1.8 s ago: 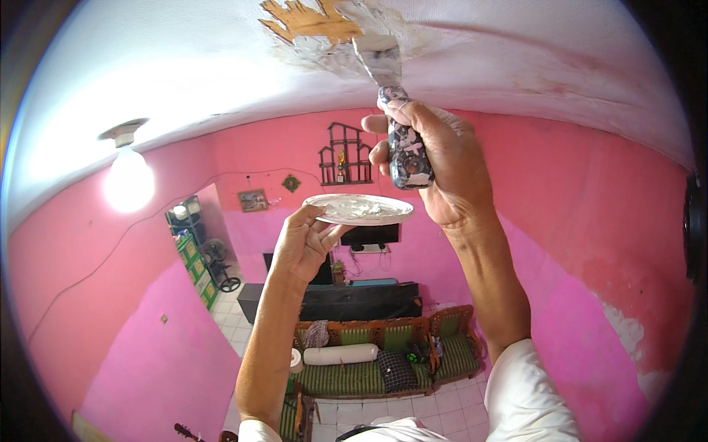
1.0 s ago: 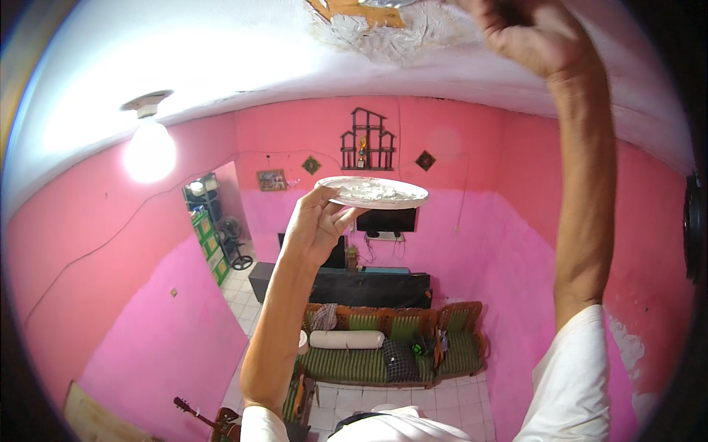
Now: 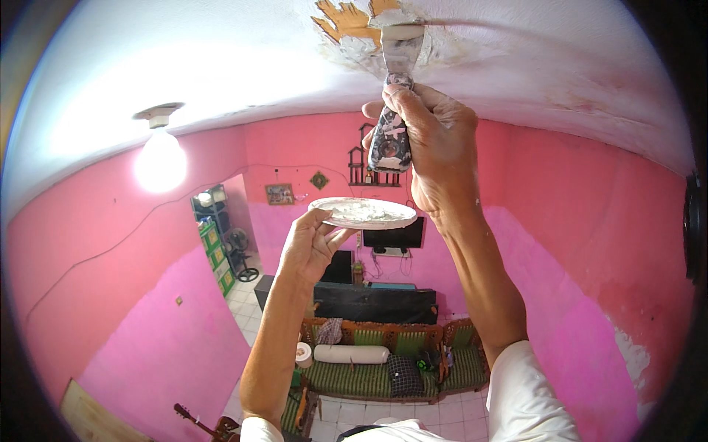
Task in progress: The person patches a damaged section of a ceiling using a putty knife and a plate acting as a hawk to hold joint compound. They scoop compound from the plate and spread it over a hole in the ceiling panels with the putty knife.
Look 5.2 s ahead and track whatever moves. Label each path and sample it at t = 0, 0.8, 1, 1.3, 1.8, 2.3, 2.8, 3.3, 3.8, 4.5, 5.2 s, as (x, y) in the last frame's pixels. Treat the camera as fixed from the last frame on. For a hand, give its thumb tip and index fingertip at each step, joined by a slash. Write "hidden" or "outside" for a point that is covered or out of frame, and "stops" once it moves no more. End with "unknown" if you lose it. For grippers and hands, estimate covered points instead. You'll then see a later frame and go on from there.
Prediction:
putty knife with patterned handle: (397, 93) (386, 94) (360, 95) (300, 173) (300, 282) (323, 304) (328, 258) (339, 149) (340, 108) (333, 111) (341, 102)
round white plate of joint compound: (363, 213) (342, 217) (331, 219) (295, 243) (277, 305) (275, 313) (282, 322) (268, 336) (264, 346) (270, 351) hidden
left hand: (324, 209)/(335, 206) (308, 216)/(317, 212) (297, 220)/(305, 214) (274, 259)/(282, 245) (263, 332)/(264, 319) (271, 338)/(267, 329) (276, 349)/(270, 337) (265, 367)/(261, 354) (265, 379)/(262, 365) (267, 388)/(267, 375) unknown
right hand: (392, 89)/(377, 97) (382, 97)/(368, 108) (354, 98)/(340, 108) (302, 200)/(294, 187) (315, 303)/(315, 293) (334, 316)/(333, 308) (336, 270)/(330, 267) (338, 163)/(330, 154) (339, 115)/(331, 107) (330, 118)/(316, 114) (337, 108)/(326, 100)

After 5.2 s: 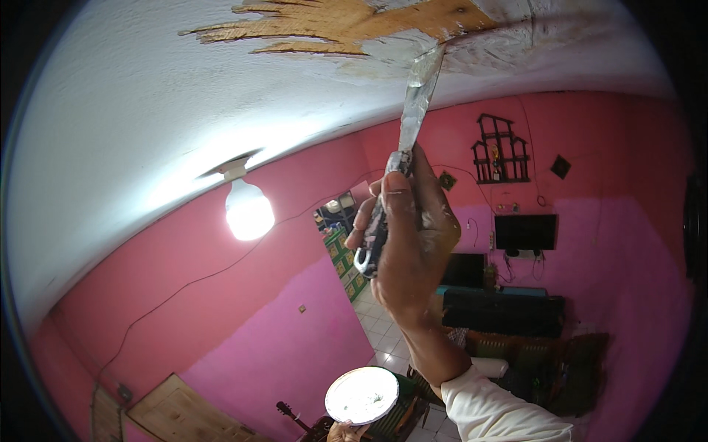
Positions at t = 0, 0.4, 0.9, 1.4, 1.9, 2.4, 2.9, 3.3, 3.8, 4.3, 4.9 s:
putty knife with patterned handle: (400, 158) (328, 210) (342, 162) (301, 130) (356, 193) (252, 242) (380, 379) (382, 384) (360, 409) (369, 401) (401, 383)
round white plate of joint compound: hidden hidden (360, 403) (348, 403) (352, 406) (340, 404) (319, 397) (318, 397) (325, 397) (346, 407) (351, 409)
right hand: (390, 179)/(380, 156) (326, 256)/(341, 196) (306, 204)/(341, 166) (277, 161)/(305, 133) (349, 212)/(344, 185) (254, 296)/(259, 238) (383, 381)/(381, 375) (386, 385)/(387, 381) (366, 410)/(367, 406) (376, 399)/(375, 395) (406, 383)/(405, 378)

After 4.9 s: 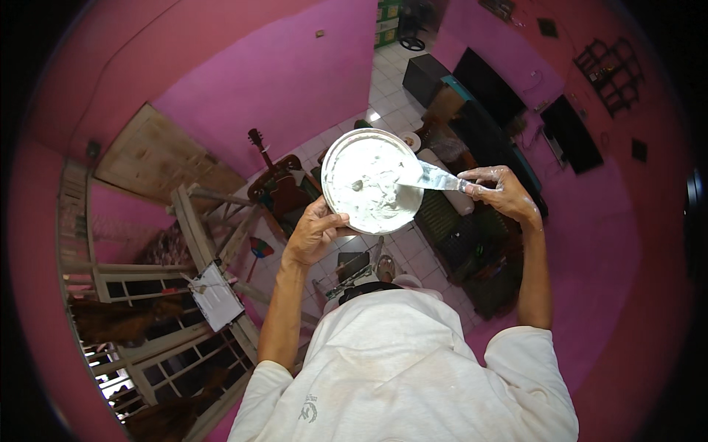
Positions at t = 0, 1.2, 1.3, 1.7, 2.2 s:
putty knife with patterned handle: (456, 183) (435, 218) (435, 229) (444, 299) hidden
round white plate of joint compound: (373, 181) (389, 179) (394, 178) (418, 206) (689, 246)
left hand: (347, 216)/(350, 191) (357, 209)/(366, 187) (356, 206)/(367, 181) (361, 213)/(389, 189) unknown
right hand: (466, 189)/(461, 178) (447, 237)/(443, 234) (444, 246)/(438, 241) (442, 318)/(440, 296) unknown

